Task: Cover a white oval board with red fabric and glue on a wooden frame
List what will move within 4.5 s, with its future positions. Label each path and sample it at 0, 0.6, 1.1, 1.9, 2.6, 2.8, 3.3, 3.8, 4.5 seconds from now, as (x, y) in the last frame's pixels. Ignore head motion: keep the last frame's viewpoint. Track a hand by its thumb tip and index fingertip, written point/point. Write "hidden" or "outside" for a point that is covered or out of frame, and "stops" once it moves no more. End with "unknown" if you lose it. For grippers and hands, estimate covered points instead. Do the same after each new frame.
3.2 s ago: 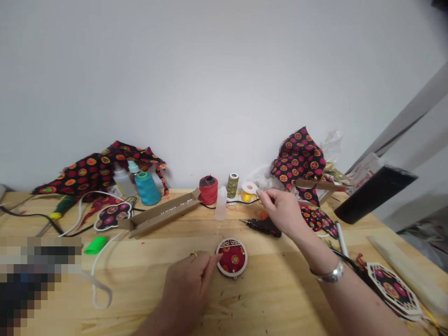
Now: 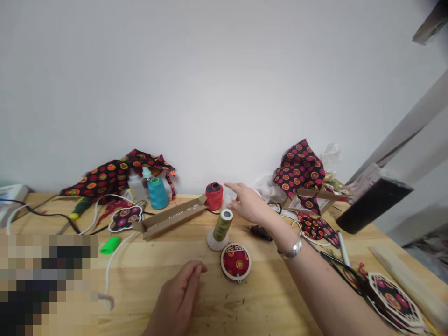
olive-gold thread spool: (221, 229) (221, 229) (221, 229) (218, 227) (226, 216) (229, 214) (232, 211) stops
small translucent plastic bottle: (229, 198) (241, 177) (230, 194) hidden hidden hidden hidden hidden hidden
right hand: (230, 202)/(224, 184) (245, 171)/(243, 164) (231, 185)/(231, 177) (225, 232)/(219, 213) (223, 221)/(224, 206) (229, 214)/(227, 208) (266, 210)/(261, 210) (282, 247)/(275, 228) (273, 247)/(278, 264)

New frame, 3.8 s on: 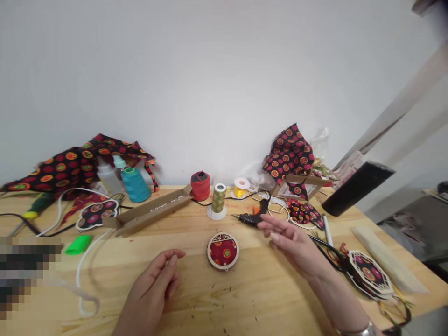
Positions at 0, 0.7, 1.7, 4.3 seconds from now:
left hand: (178, 255)/(181, 253) (179, 253)/(182, 253) (207, 200)/(212, 202) (196, 313)/outside
right hand: (269, 234)/(262, 216) (259, 236)/(264, 252) (262, 146)/(234, 166) (207, 274)/(201, 241)

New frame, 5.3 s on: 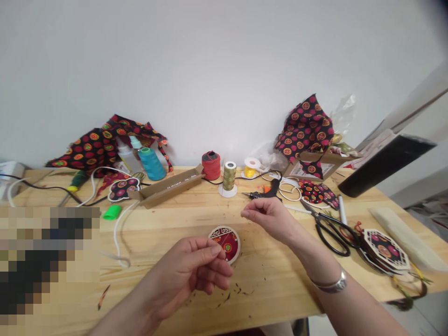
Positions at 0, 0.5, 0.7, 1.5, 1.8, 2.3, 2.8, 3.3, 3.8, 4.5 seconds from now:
strand of gold thread: (234, 229) (233, 229) (231, 227) (222, 221) (224, 221) (221, 216) (227, 221) (217, 201) (220, 205) (227, 209)
left hand: (223, 245)/(221, 256) (222, 246)/(222, 256) (223, 245)/(224, 255) (221, 222)/(230, 231) (224, 229)/(227, 233) (215, 223)/(221, 216) (216, 214)/(218, 217) (219, 220)/(220, 226) (221, 224)/(224, 231) (223, 233)/(225, 239)
right hand: (242, 212)/(245, 220) (242, 213)/(243, 224) (250, 211)/(239, 209) (226, 217)/(227, 224) (227, 215)/(228, 221) (229, 214)/(225, 218) (231, 220)/(231, 229) (220, 179)/(215, 188) (223, 183)/(223, 191) (233, 185)/(234, 191)

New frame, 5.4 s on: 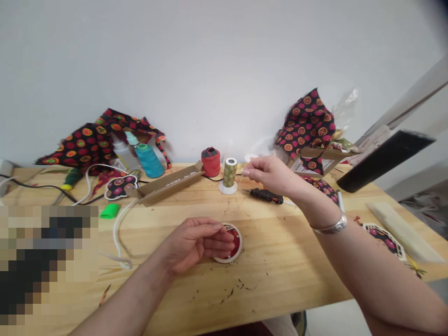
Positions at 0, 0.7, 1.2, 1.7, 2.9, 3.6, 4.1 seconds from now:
strand of gold thread: (232, 200) (236, 199) (235, 198) (236, 200) (223, 228) (225, 222) (226, 220)
right hand: (241, 172)/(253, 180) (248, 169)/(257, 178) (252, 167)/(250, 170) (253, 172)/(254, 179) (229, 222)/(224, 230) (230, 213)/(229, 221) (232, 212)/(231, 219)

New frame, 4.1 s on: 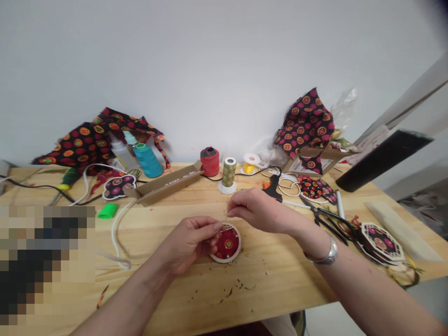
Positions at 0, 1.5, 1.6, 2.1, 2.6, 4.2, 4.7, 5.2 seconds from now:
large black scissors: (328, 221) (328, 221) (328, 221) (328, 221) (328, 221) (328, 221) (330, 218) (345, 245)
strand of gold thread: (225, 220) (229, 226) (231, 224) (238, 219) (228, 229) (222, 231) (221, 230) (216, 228)
left hand: (225, 225)/(222, 235) (207, 246)/(214, 247) (205, 249)/(211, 247) (202, 256)/(207, 236) (217, 236)/(229, 218) (225, 235)/(224, 235) (222, 234)/(221, 233) (220, 232)/(220, 230)
right hand: (231, 212)/(230, 219) (252, 211)/(250, 218) (254, 210)/(251, 217) (255, 205)/(254, 214) (242, 230)/(237, 241) (298, 213)/(294, 214) (341, 223)/(334, 217) (333, 237)/(309, 220)

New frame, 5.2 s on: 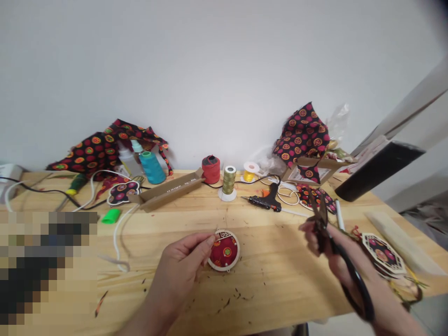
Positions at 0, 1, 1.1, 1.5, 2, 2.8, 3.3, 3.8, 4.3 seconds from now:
large black scissors: (335, 252) (254, 277) (254, 277) (254, 274) (252, 275) (250, 274) (287, 242) (294, 244) (290, 240)
strand of gold thread: (216, 234) (218, 236) (218, 236) (221, 237) (220, 239) (219, 237) (216, 232) (212, 234) (227, 246)
left hand: (219, 238)/(219, 237) (217, 241)/(221, 236) (217, 241)/(221, 236) (216, 246)/(221, 239) (216, 247)/(221, 241) (215, 246)/(220, 239) (215, 240)/(217, 237) (213, 238)/(214, 235) (225, 244)/(230, 243)
right hand: (327, 246)/(306, 229) (270, 267)/(230, 313) (268, 267)/(229, 312) (273, 259)/(229, 308) (271, 267)/(232, 315) (260, 275)/(238, 314) (288, 247)/(294, 254) (300, 244)/(301, 250) (230, 248)/(229, 240)

